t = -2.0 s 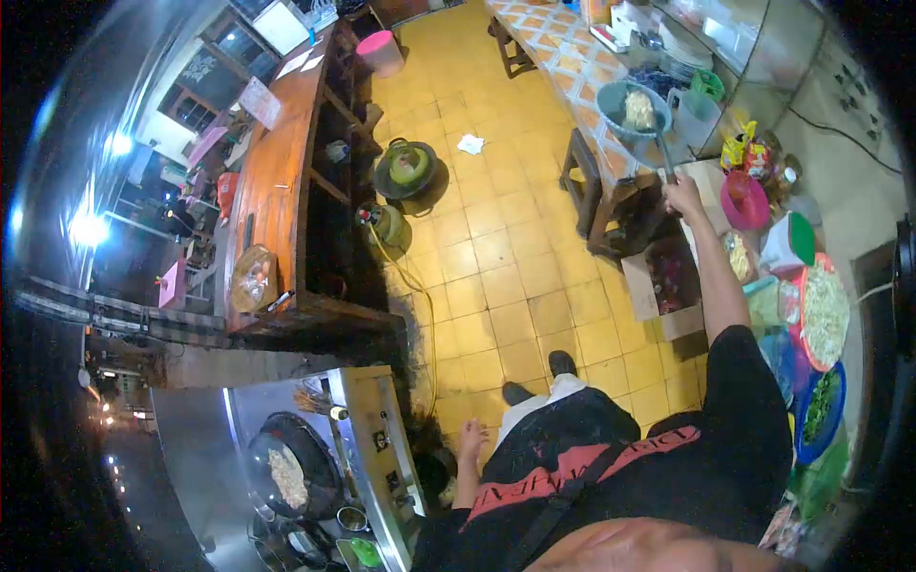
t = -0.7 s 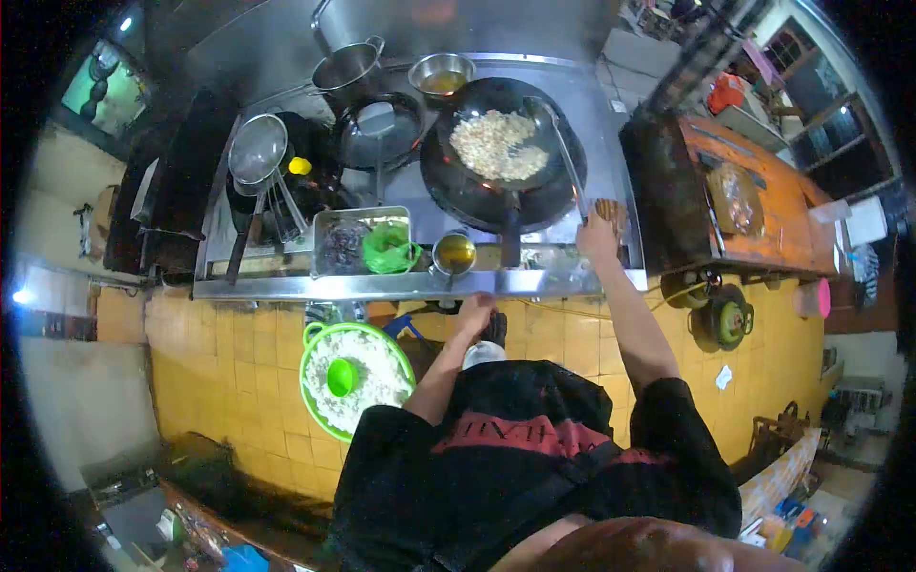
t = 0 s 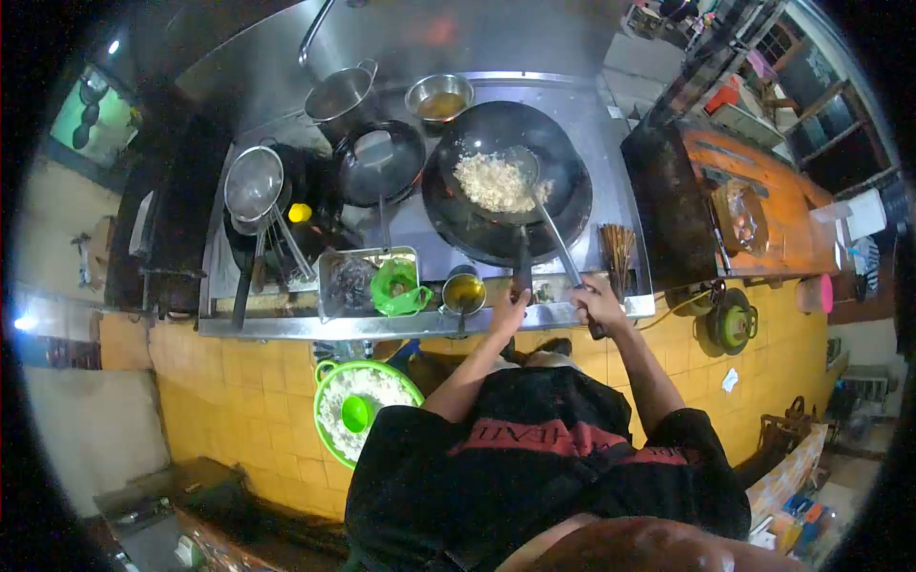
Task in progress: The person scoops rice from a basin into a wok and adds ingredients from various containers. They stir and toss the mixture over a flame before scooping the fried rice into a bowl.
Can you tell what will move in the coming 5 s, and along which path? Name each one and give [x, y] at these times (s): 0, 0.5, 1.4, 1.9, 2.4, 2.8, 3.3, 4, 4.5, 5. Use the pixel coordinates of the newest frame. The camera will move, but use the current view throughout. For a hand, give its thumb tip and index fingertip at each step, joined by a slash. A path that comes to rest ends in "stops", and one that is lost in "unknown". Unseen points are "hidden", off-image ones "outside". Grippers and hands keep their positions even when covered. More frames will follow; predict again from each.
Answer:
long metal ladle: [550, 225] [632, 254] [719, 560] [718, 557] [728, 463] [704, 304] [552, 201] [549, 208] [541, 208] [550, 188]
left hand: [531, 286]/[522, 289] [547, 311]/[544, 316] [669, 429]/[667, 422] [646, 408]/[642, 405] [586, 368]/[583, 371] [523, 333]/[526, 330] [505, 331]/[506, 330] [500, 340]/[501, 340] [511, 325]/[512, 327] [542, 276]/[529, 282]
right hand: [575, 287]/[576, 288] [651, 330]/[640, 323] [700, 558]/[697, 559] [695, 553]/[694, 555] [717, 525]/[717, 518] [698, 388]/[692, 374] [587, 259]/[590, 250] [597, 266]/[598, 260] [586, 257]/[586, 254] [580, 233]/[588, 233]

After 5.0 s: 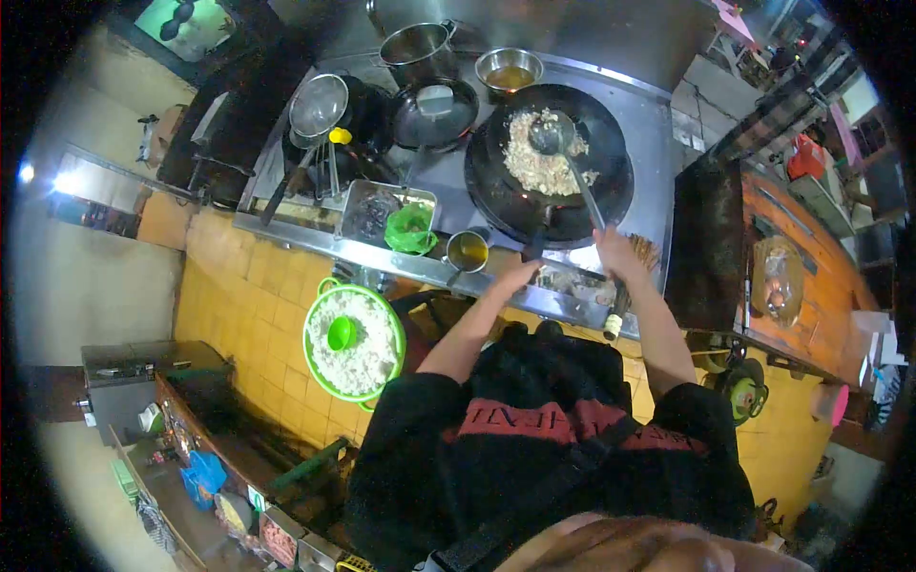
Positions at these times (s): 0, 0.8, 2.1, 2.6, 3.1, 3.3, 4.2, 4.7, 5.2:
long metal ladle: [577, 174] [588, 217] [580, 187] [604, 186] [573, 164] [585, 161] [595, 220] [614, 181] [608, 182]
large black wok: [552, 149] [549, 174] [551, 148] [549, 147] [550, 149] [549, 149] [563, 168] [562, 153] [563, 147]
left hand: [543, 257]/[532, 260] [583, 286]/[580, 295] [557, 247]/[554, 250] [556, 247]/[553, 246] [558, 247]/[555, 250] [557, 246]/[554, 248] [577, 261]/[575, 271] [555, 253]/[553, 260] [554, 243]/[547, 245]
right hand: [594, 227]/[604, 231] [655, 299]/[643, 261] [601, 236]/[614, 239] [626, 244]/[630, 243] [586, 218]/[595, 222] [601, 211]/[610, 216] [649, 284]/[644, 259] [645, 270]/[649, 239] [611, 257]/[619, 242]

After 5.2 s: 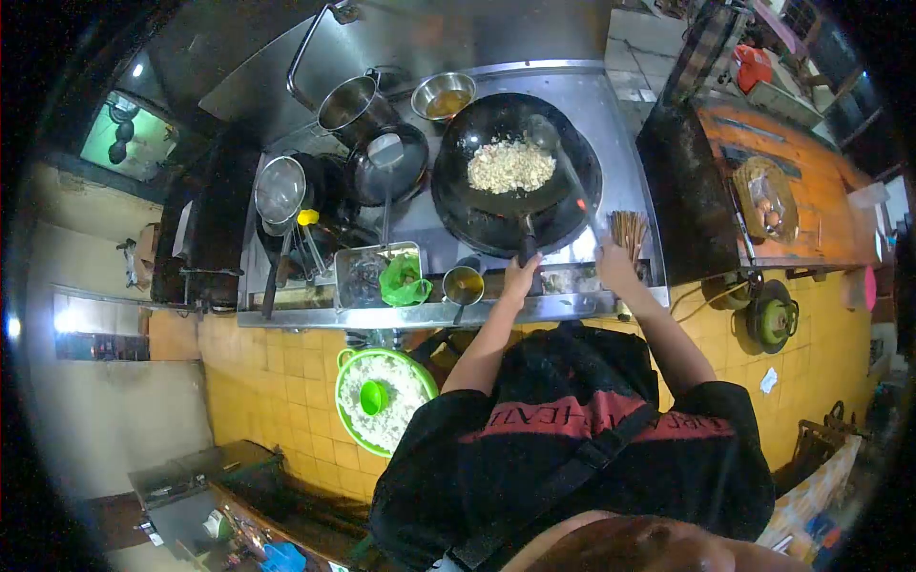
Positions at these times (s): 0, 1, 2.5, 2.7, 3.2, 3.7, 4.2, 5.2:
long metal ladle: [570, 173] [691, 322] outside outside outside outside outside outside
large black wok: [514, 159] [563, 178] hidden hidden hidden hidden hidden hidden
left hand: [539, 251]/[534, 254] [677, 399]/[672, 404] outside outside outside outside outside outside
right hand: [597, 244]/[601, 226] [675, 424]/[688, 406] outside outside outside outside outside outside

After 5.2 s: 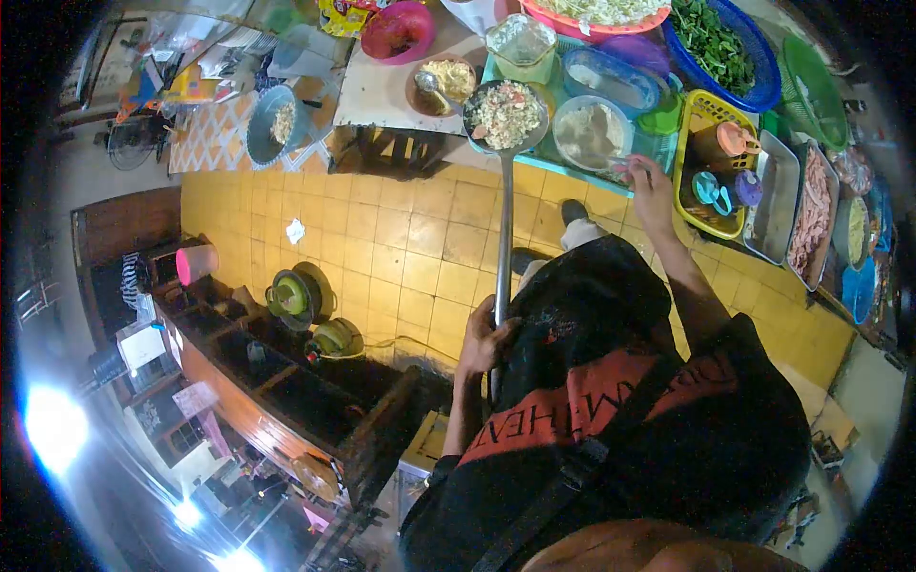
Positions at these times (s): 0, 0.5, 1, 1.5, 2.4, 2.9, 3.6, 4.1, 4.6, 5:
long metal ladle: [507, 212] [506, 214] [505, 212] [505, 212] [502, 207] [506, 210] [517, 209] [520, 185] [590, 176] [628, 191]
small seasoning spoon: [613, 164] [610, 156] [612, 144] [600, 127] [616, 149] [614, 128] [606, 121] [584, 148] stops
sauce bottle with purple cap: [746, 189] [746, 189] [746, 189] [746, 189] [746, 189] [746, 189] [746, 189] [746, 189] [748, 186] [788, 168]
left hand: [516, 317]/[511, 301] [515, 316]/[509, 306] [510, 314]/[506, 303] [509, 316]/[506, 305] [508, 308]/[502, 299] [507, 314]/[503, 303] [513, 320]/[510, 311] [509, 310]/[502, 300] [538, 299]/[535, 286] [555, 307]/[565, 283]
right hand: [635, 159]/[628, 154] [638, 152]/[630, 149] [643, 144]/[634, 142] [613, 136]/[611, 127] [639, 141]/[634, 139] [649, 125]/[639, 120] [635, 133]/[627, 117] [690, 191]/[709, 176] [733, 180]/[760, 175] [767, 153]/[783, 122]

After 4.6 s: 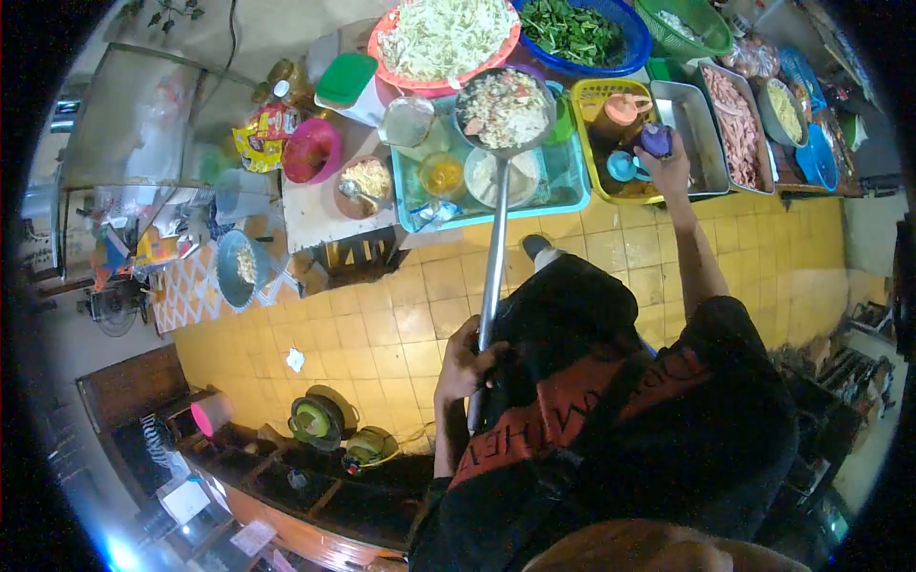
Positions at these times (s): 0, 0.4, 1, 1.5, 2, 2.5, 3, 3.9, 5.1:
long metal ladle: [501, 214] [539, 211] [559, 209] [503, 188] [486, 205] [502, 217] [510, 216] [514, 145] [515, 164]
sauce bottle with purple cap: [655, 142] [671, 103] [660, 133] [655, 143] stops
dark sauce bottle with orange cap: [618, 114] [618, 114] [618, 114] [619, 107] [609, 97] [570, 95] [587, 99] [617, 111] [617, 111]
left hand: [501, 339]/[495, 329] [520, 340]/[520, 315] [535, 321]/[536, 305] [499, 323]/[493, 310] [499, 334]/[494, 315] [509, 335]/[505, 322] [514, 334]/[510, 315] [516, 258]/[509, 254] [540, 267]/[530, 254]
right hand: [639, 144]/[662, 125] [645, 103]/[642, 65] [644, 140]/[669, 118] [627, 89]/[625, 89] [583, 108]/[608, 81] [580, 104]/[531, 71] [604, 107]/[555, 79] [673, 139]/[668, 127] [679, 183]/[679, 176]

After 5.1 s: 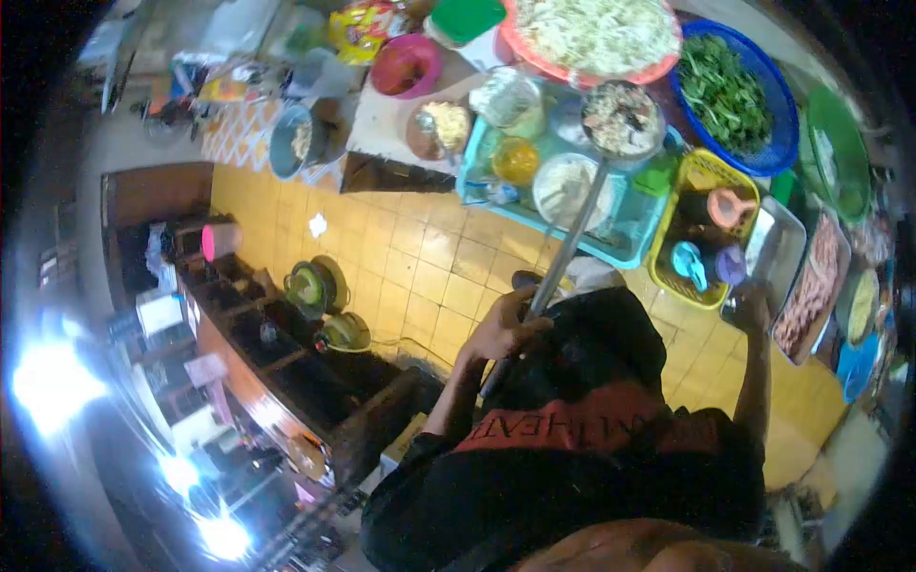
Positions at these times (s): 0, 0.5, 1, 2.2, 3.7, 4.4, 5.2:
long metal ladle: [585, 210] [574, 220] [536, 248] [565, 314] [365, 503] [407, 542] [416, 554]
left hand: [546, 322]/[547, 300] [547, 333]/[546, 308] [514, 364]/[507, 356] [508, 413]/[513, 396] [369, 490]/[373, 485] [450, 538]/[454, 531] [421, 535]/[421, 531]
right hand: [732, 294]/[736, 287] [729, 303]/[738, 293] [739, 304]/[737, 292] [762, 257]/[759, 253] [388, 508]/[394, 503] [399, 522]/[399, 521] [390, 535]/[392, 538]

